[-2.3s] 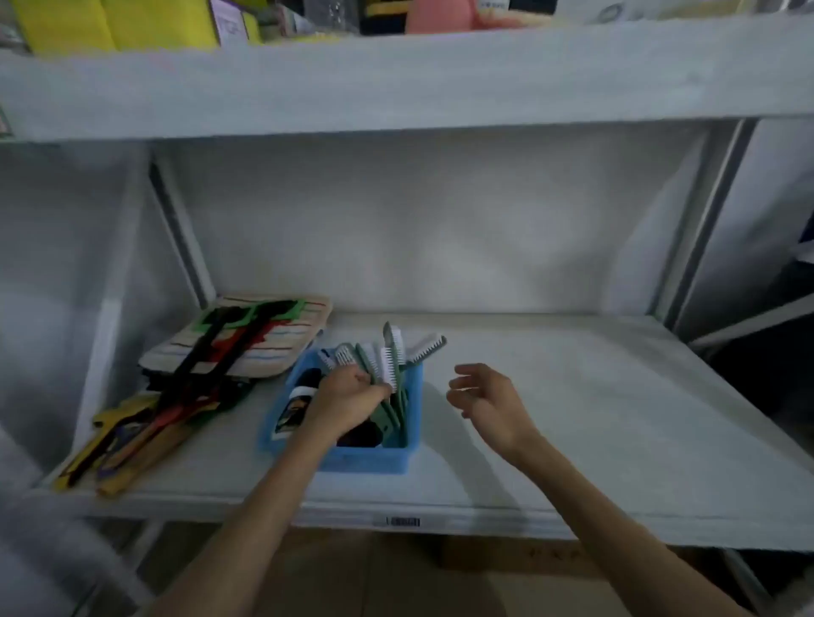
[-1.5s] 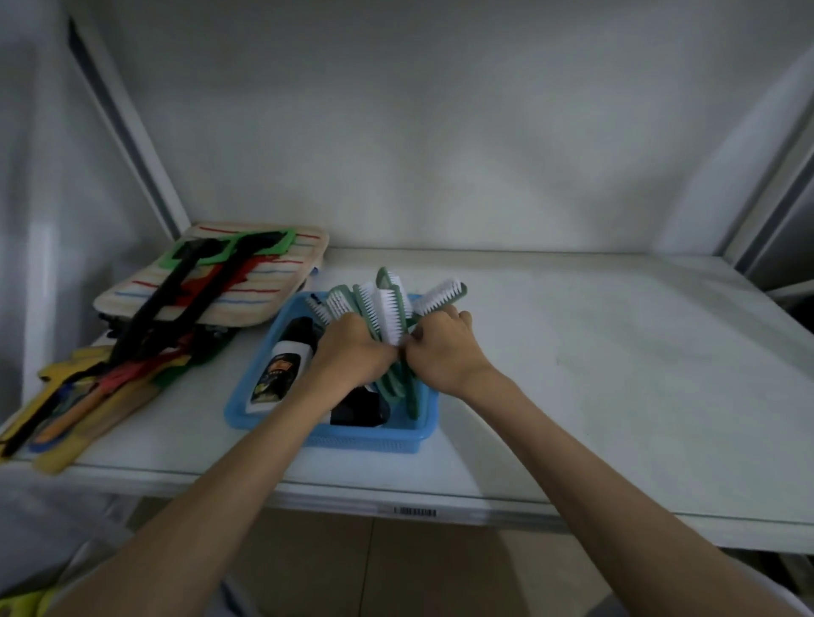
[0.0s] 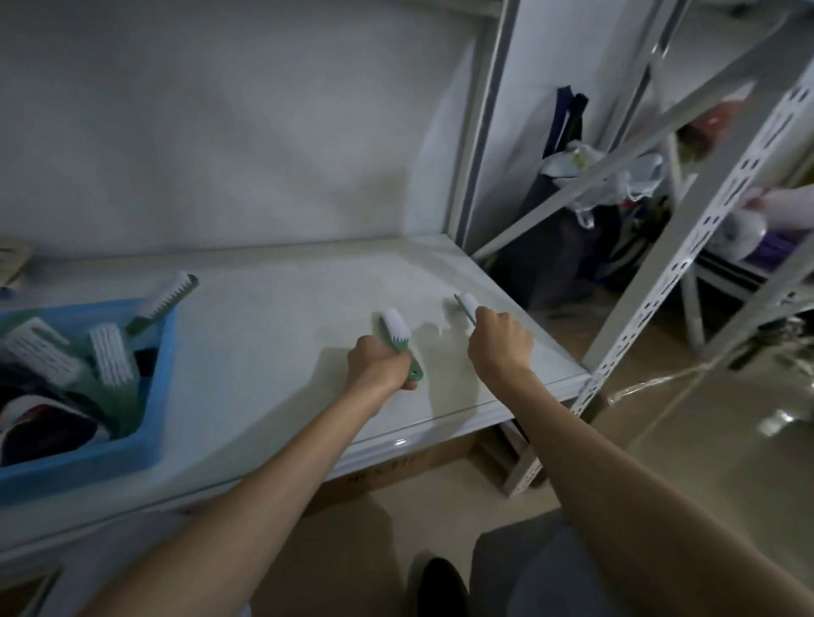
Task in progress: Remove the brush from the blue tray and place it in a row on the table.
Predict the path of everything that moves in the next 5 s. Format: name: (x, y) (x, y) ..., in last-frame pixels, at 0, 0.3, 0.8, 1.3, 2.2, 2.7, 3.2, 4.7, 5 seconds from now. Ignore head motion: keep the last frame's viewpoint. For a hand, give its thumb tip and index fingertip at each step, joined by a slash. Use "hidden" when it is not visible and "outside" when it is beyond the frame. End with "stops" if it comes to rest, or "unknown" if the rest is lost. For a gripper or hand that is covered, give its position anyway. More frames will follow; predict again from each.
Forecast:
green brush with white bristles: (473, 315) (457, 326) (453, 332) stops
green brush with white bristles: (402, 343) (431, 338) (438, 342) stops
dark green brush with white bristles: (142, 318) (142, 318) (142, 318) (142, 318) (132, 304) (341, 297) (410, 345) (403, 343) (403, 343)
green brush with white bristles: (120, 379) (120, 379) (120, 379) (120, 377) (121, 372) (290, 302) (390, 352) (361, 349) (361, 349)
green brush with white bristles: hidden hidden hidden hidden hidden (74, 371) (74, 371) (55, 360) (39, 355)
left hand: (406, 353)/(404, 359) (441, 345)/(428, 365) (422, 369)/(436, 372) (147, 314)/(124, 325) (114, 392)/(106, 396) (297, 315)/(296, 339) (401, 351)/(389, 361) (113, 382)/(94, 384) (83, 375)/(87, 373)
right hand: (483, 330)/(480, 311) (447, 359)/(464, 344) (478, 350)/(478, 350) (280, 323)/(265, 319) (123, 312)/(144, 320) (336, 293)/(350, 300) (411, 341)/(434, 324) (108, 355)/(106, 355) (104, 352)/(102, 353)

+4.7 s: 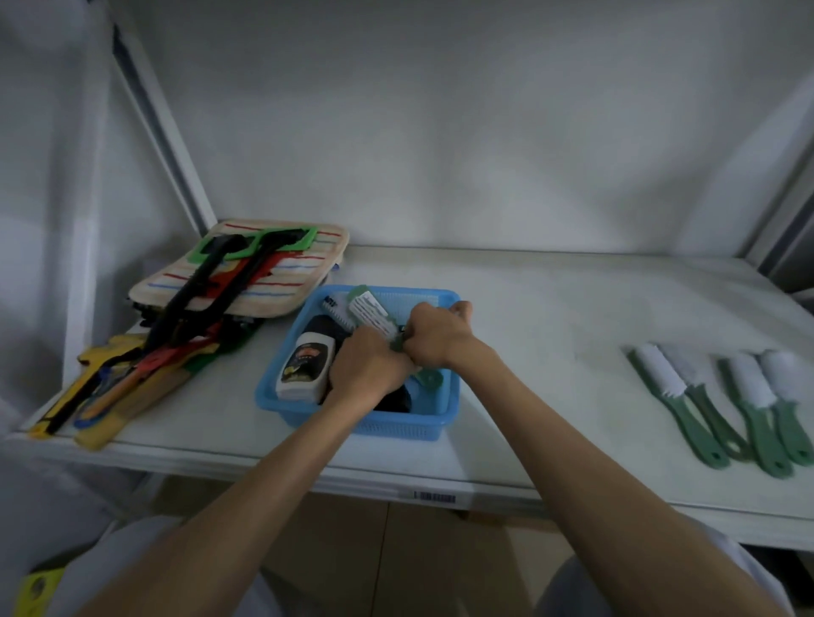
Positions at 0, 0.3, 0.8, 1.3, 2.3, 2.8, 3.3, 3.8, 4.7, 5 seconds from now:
green brush with white bristles: hidden hidden (383, 331) (391, 322) (635, 387) (623, 382) stops
green brush with white bristles: (390, 332) (383, 326) (361, 329) (363, 315) (607, 393) (599, 389) (592, 380) stops
gray-blue brush with white bristles: hidden hidden hidden hidden (390, 355) (390, 355) (390, 355) (375, 341) (384, 337) (401, 324)
left hand: (415, 358)/(398, 355) (397, 347)/(398, 345) (365, 346)/(378, 346) (365, 331)/(374, 332) (609, 399)/(592, 401) (591, 387)/(579, 387) (379, 322)/(363, 318) (338, 333)/(318, 333) (401, 355)/(373, 347) (417, 341)/(381, 361)
right hand: (413, 334)/(417, 336) (413, 332)/(416, 334) (380, 344)/(401, 350) (405, 336)/(398, 332) (658, 400)/(658, 402) (625, 395)/(634, 388) (507, 328)/(485, 331) (393, 350)/(397, 341) (393, 329)/(393, 340) (423, 320)/(409, 329)

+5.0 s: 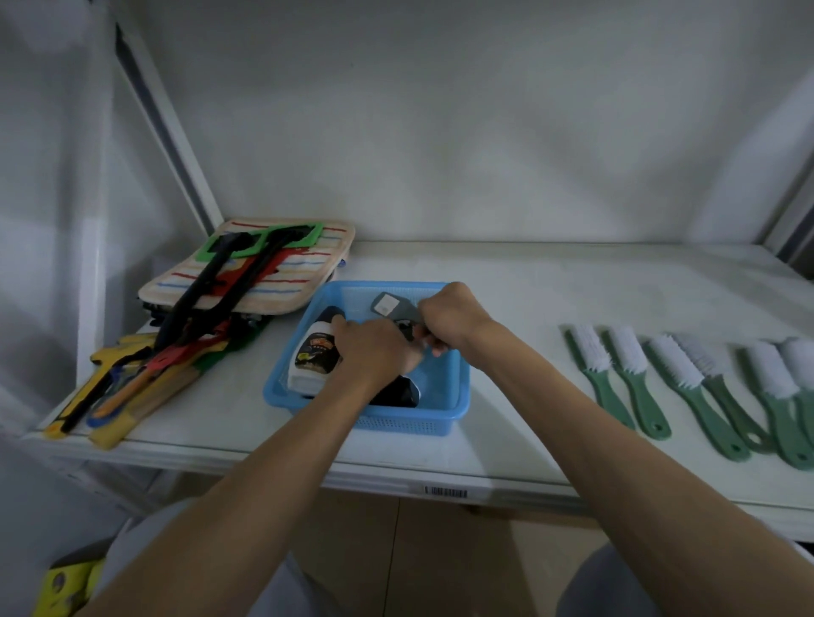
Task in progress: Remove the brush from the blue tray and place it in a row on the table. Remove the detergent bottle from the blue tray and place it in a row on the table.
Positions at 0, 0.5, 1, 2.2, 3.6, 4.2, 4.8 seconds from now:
gray-blue brush with white bristles: (410, 318) (428, 278) (455, 290) (585, 384) (562, 373) stops
dark green brush with white bristles: hidden (414, 330) (416, 326) (506, 345) (518, 361) stops
white bottle with black cap: (317, 351) (317, 351) (317, 351) (317, 351) (334, 334) (335, 352) (634, 244)
black and yellow tube: (422, 333) (422, 333) (422, 333) (422, 333) (394, 328) (379, 298) (744, 252)
left hand: (425, 336)/(390, 356) (416, 310)/(395, 347) (419, 324)/(415, 338) (507, 369)/(507, 360) (363, 345)/(326, 342) (377, 340)/(346, 338) (657, 247)/(629, 227)
right hand: (432, 314)/(417, 323) (441, 291)/(459, 300) (465, 298)/(461, 304) (593, 399)/(591, 413) (415, 325)/(416, 305) (400, 319)/(408, 290) (716, 271)/(729, 263)

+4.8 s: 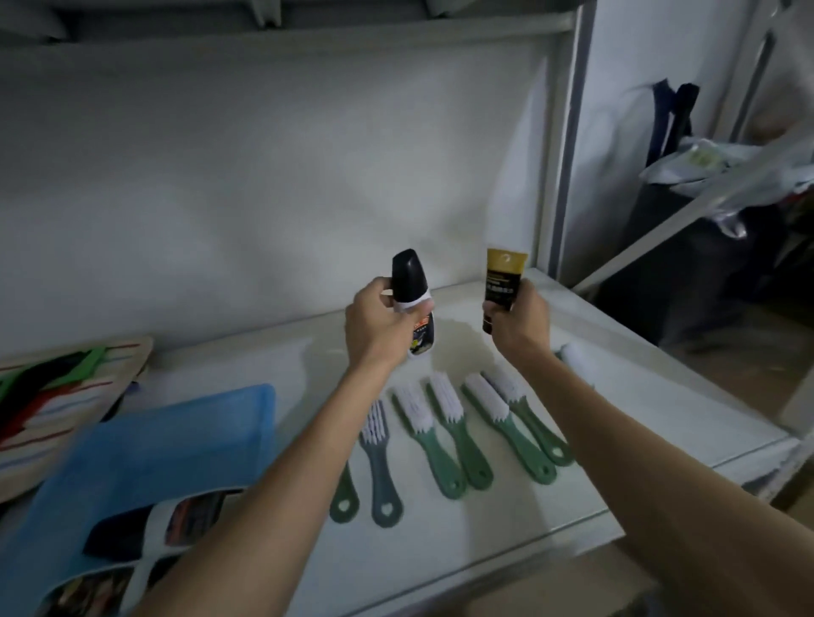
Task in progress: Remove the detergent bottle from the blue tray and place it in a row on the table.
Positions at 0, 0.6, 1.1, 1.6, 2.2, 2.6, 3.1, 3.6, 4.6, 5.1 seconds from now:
white bottle with black cap: (412, 303) (450, 310) stops
black and yellow tube: (501, 288) (507, 307) stops
white bottle with black cap: (114, 589) (114, 589) (114, 589) (112, 593) (130, 520) (329, 283) (371, 310) (369, 331) stops
white bottle with black cap: (172, 524) (172, 524) (172, 524) (179, 515) (105, 431) (182, 331) (307, 328) (314, 341) stops
left hand: (432, 301)/(407, 287) (461, 322)/(430, 307) (282, 384)/(296, 377) (153, 558)/(159, 537) (133, 432)/(133, 415) (151, 297)/(169, 295) (335, 314)/(302, 302) (330, 337)/(307, 320) (302, 348)/(301, 337) (304, 355)/(297, 340)
right hand: (490, 306)/(498, 297) (483, 336)/(522, 299) (324, 385)/(315, 363) (141, 586)/(169, 542) (118, 501)/(137, 481) (333, 261)/(334, 256) (368, 298)/(372, 288) (382, 339)/(378, 322) (384, 355)/(385, 339) (383, 351)/(389, 330)

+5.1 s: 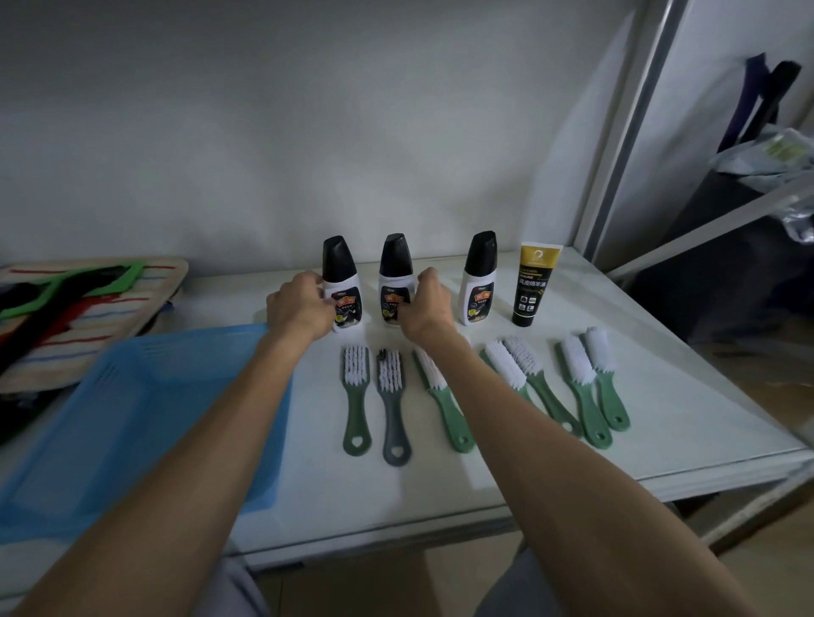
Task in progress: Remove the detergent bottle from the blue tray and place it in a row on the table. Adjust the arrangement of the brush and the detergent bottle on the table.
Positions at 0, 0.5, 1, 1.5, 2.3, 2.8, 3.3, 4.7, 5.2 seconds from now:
green brush with white bristles: (605, 377) (605, 377) (605, 377) (605, 377) (660, 373) stops
green brush with white bristles: (584, 388) (584, 388) (584, 388) (588, 393) (609, 378) stops
dark green brush with white bristles: (538, 380) (538, 380) (538, 380) (538, 380) (538, 380) (538, 380) (542, 383) hidden (569, 382)
green brush with white bristles: (514, 380) (514, 380) (514, 380) (514, 380) (514, 380) (514, 380) (525, 395) (589, 441) (589, 441)
left hand: (330, 299)/(325, 284) (328, 329)/(336, 307) (428, 429)/(438, 392) (587, 432)/(594, 412) (645, 412)/(627, 384) (622, 427)/(607, 384) (562, 444)/(532, 392) (505, 412)/(505, 406) (479, 448)/(466, 393)
right hand: (408, 307)/(417, 287) (455, 309)/(441, 308) (579, 360)/(581, 362) (623, 393)/(642, 393) (664, 385)/(694, 368) (615, 355)/(618, 364) (545, 387)/(554, 380) (510, 366)/(521, 362) (482, 399)/(485, 389)

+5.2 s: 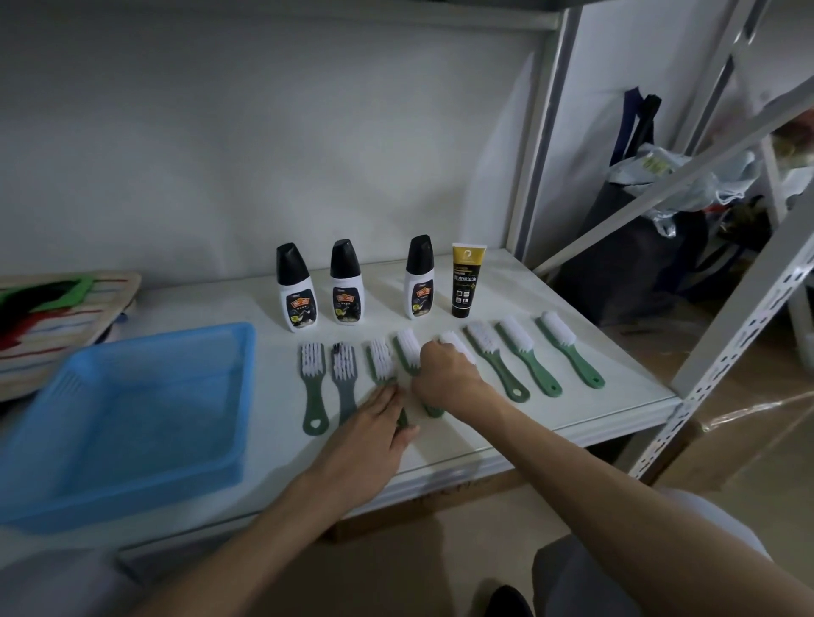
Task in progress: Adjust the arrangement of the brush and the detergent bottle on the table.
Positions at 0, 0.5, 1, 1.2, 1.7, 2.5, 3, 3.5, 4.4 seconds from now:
green brush with white bristles: (388, 382) (391, 385) (389, 385) (390, 384) (391, 384) (383, 378) (370, 372) stops
dark green brush with white bristles: (314, 385) (314, 385) (314, 385) (314, 385) (314, 385) (314, 385) (313, 384) (297, 391) (296, 390)
left hand: (419, 414)/(408, 372) (415, 417)/(414, 378) (445, 420)/(455, 385) (453, 421)/(456, 390) (447, 415)/(454, 388) (387, 430)/(399, 402) (336, 425)/(329, 390) (325, 439)/(300, 398) (325, 446)/(312, 390)
right hand: (423, 376)/(426, 369) (427, 390)/(432, 378) (474, 375)/(477, 366) (466, 373)/(465, 373) (462, 374)/(464, 376) (393, 384)/(402, 392) (352, 389)/(360, 403) (326, 392)/(332, 387) (325, 393)/(335, 387)

